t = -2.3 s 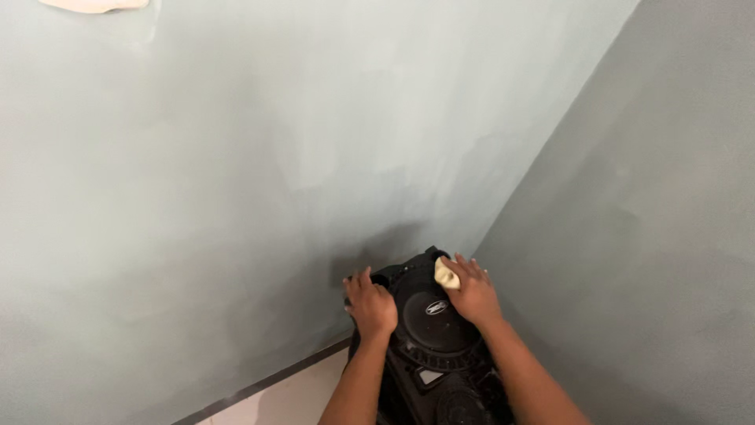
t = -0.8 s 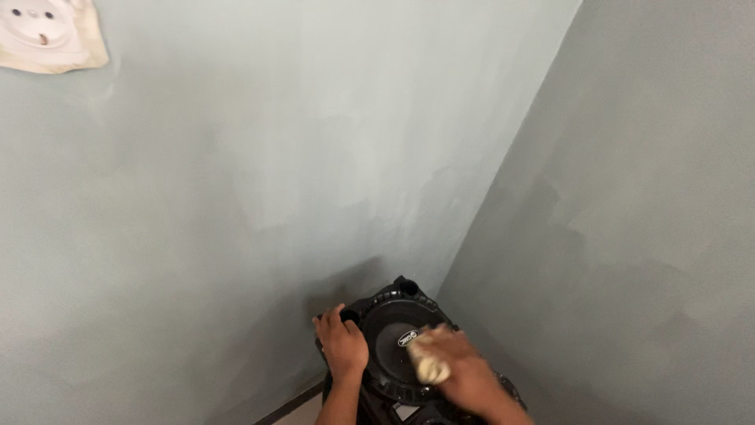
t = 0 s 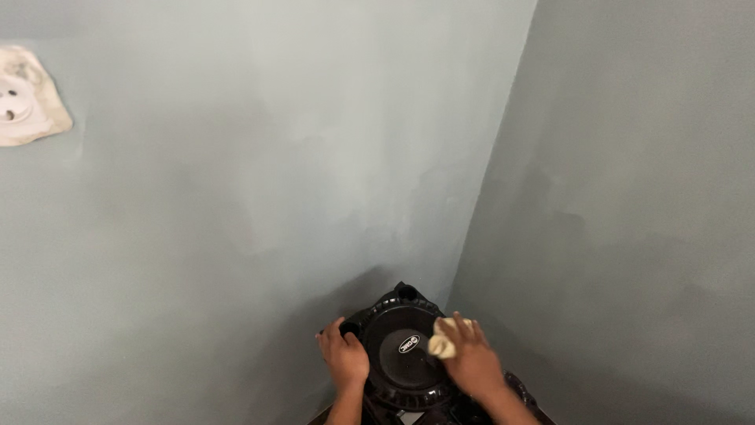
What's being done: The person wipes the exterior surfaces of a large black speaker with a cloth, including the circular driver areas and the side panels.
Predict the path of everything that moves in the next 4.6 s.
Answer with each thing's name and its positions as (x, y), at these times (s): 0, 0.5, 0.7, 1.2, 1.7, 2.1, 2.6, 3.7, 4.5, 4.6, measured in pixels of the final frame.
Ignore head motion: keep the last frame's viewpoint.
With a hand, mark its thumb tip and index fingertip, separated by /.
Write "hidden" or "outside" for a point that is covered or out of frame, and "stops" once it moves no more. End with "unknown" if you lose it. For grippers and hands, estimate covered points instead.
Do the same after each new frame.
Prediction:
large black speaker: (415, 372) (398, 377) (403, 366) (391, 384) (399, 384) (402, 386) (406, 385) (405, 393) (411, 387) (411, 387)
pale yellow cloth: (445, 339) (429, 397) (434, 364) (451, 356) (474, 382) (461, 403) (457, 408) (454, 354) (379, 398) (371, 406)
left hand: (346, 331)/(339, 318) (374, 325)/(351, 312) (409, 407)/(375, 378) (379, 396)/(356, 359) (384, 391)/(363, 351) (380, 393)/(363, 351) (381, 394)/(366, 354) (394, 395)/(373, 358) outside outside
right hand: (443, 356)/(437, 317) (433, 418)/(413, 378) (439, 384)/(413, 354) (441, 375)/(442, 341) (458, 388)/(465, 363) (447, 399)/(453, 382) (448, 396)/(454, 386) (454, 363)/(446, 342) outside/(369, 380) outside/(360, 388)

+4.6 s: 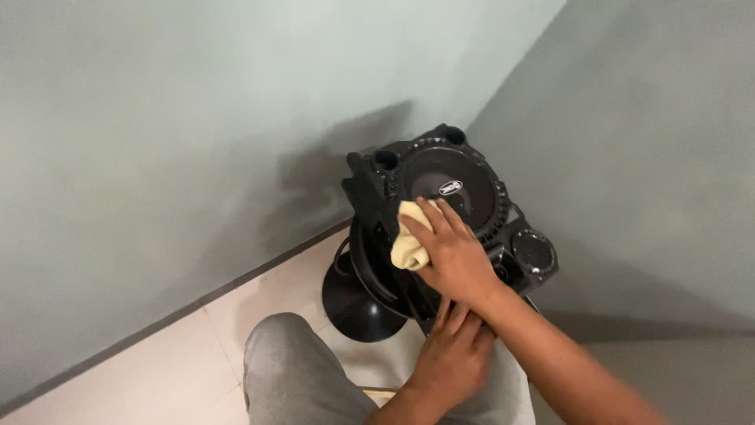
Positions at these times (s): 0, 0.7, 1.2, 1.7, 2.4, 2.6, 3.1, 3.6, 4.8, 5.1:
large black speaker: (448, 227) (454, 233) (459, 231) (457, 228) (457, 227) (460, 230) (455, 232) (447, 210) (455, 208) (457, 211)
pale yellow cloth: (412, 236) (403, 207) (407, 243) (432, 289) (399, 271) (372, 215) (369, 239) (343, 289) (417, 263) (395, 246)
left hand: (488, 345)/(492, 324) (409, 221)/(389, 195) (417, 246)/(394, 226) (437, 284)/(415, 258) (405, 272)/(392, 258) (382, 212)/(361, 202) (378, 235)/(367, 229) (311, 275)/(305, 266) (414, 257)/(405, 247) (390, 232)/(382, 231)
right hand: (417, 266)/(405, 217) (468, 225)/(468, 192) (468, 230)/(471, 197) (464, 232)/(469, 197) (459, 228)/(469, 195) (460, 229)/(471, 198) (459, 233)/(464, 198) (449, 221)/(455, 190) (432, 240)/(442, 195) (435, 236)/(447, 192)

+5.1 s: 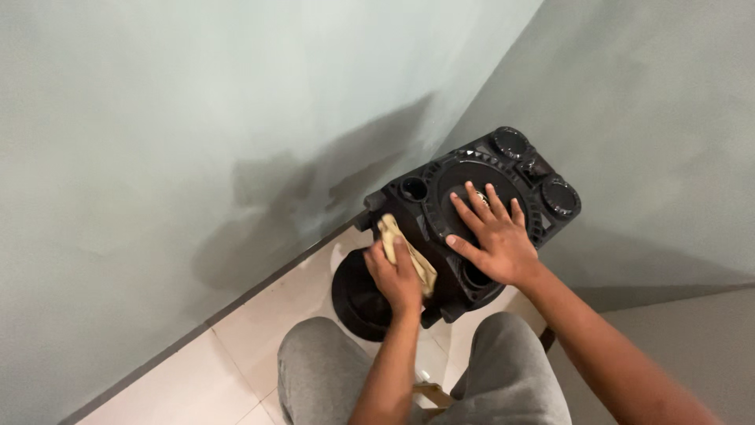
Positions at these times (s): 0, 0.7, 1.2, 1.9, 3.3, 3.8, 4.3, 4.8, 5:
large black speaker: (474, 218) (477, 221) (478, 216) (481, 219) (482, 210) (450, 231) (447, 234) (444, 219) (441, 223)
pale yellow cloth: (405, 253) (409, 291) (359, 278) (378, 208) (532, 216) (468, 221) (431, 223) (491, 180) (478, 176)
left hand: (400, 239)/(389, 237) (410, 289)/(401, 281) (342, 258)/(333, 244) (376, 195)/(363, 174) (529, 188)/(521, 169) (411, 169)/(387, 142) (413, 167)/(385, 141) (403, 181)/(358, 155) (393, 209)/(342, 185)
right hand: (448, 242)/(456, 196) (436, 249)/(449, 200) (460, 275)/(443, 234) (453, 276)/(452, 230) (571, 208)/(524, 182) (434, 252)/(446, 219) (431, 261)/(426, 239) (477, 198)/(483, 174) (464, 200)/(468, 174)

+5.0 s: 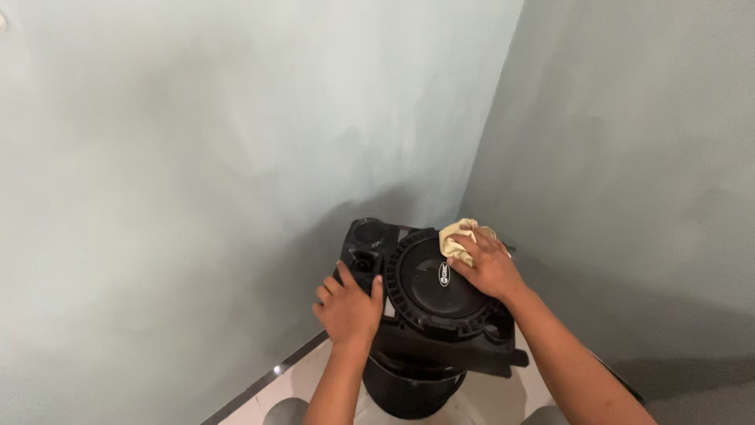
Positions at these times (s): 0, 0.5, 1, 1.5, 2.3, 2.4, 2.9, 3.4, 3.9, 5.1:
pale yellow cloth: (461, 240) (442, 240) (399, 249) (388, 237) (378, 271) (389, 263) (434, 237) (463, 230) (436, 279) (421, 286)
left hand: (379, 283)/(337, 268) (372, 284)/(348, 264) (355, 289)/(339, 269) (352, 290)/(335, 270) stops
right hand: (451, 263)/(452, 239) (426, 259)/(430, 238) (382, 258)/(385, 229) (379, 249)/(382, 231) (377, 289)/(368, 257) (388, 283)/(381, 249) (425, 246)/(431, 220) (454, 239)/(457, 213) (439, 299)/(438, 265) (427, 306)/(416, 274)

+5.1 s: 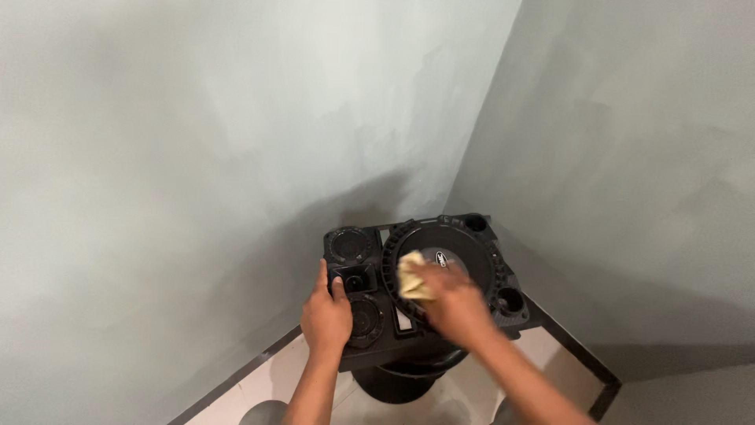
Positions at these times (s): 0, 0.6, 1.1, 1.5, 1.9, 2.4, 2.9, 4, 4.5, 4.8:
pale yellow cloth: (414, 276) (437, 281) (427, 250) (425, 260) (458, 236) (465, 238) (427, 275) (397, 249) (450, 220) (386, 275)
right hand: (419, 297)/(410, 264) (446, 300)/(440, 267) (423, 269)/(425, 236) (422, 278)/(422, 245) (456, 250)/(457, 224) (460, 252)/(458, 229) (429, 293)/(420, 269) (395, 270)/(402, 243) (443, 235)/(448, 211) (392, 299)/(384, 277)

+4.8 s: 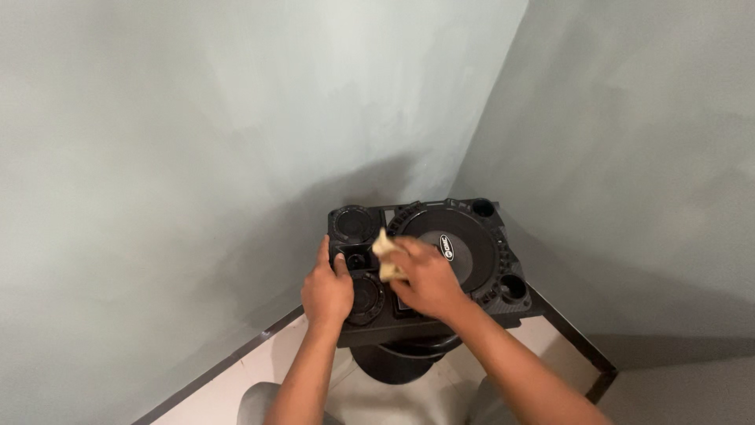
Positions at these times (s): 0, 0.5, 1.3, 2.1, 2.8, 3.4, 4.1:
pale yellow cloth: (388, 256) (481, 243) (442, 248) (473, 251) (502, 245) (450, 277) (440, 210)
right hand: (394, 280)/(386, 257) (472, 259)/(482, 242) (445, 268)/(441, 235) (469, 266)/(476, 238) (498, 265)/(509, 232) (451, 296)/(446, 266) (439, 226)/(451, 192)

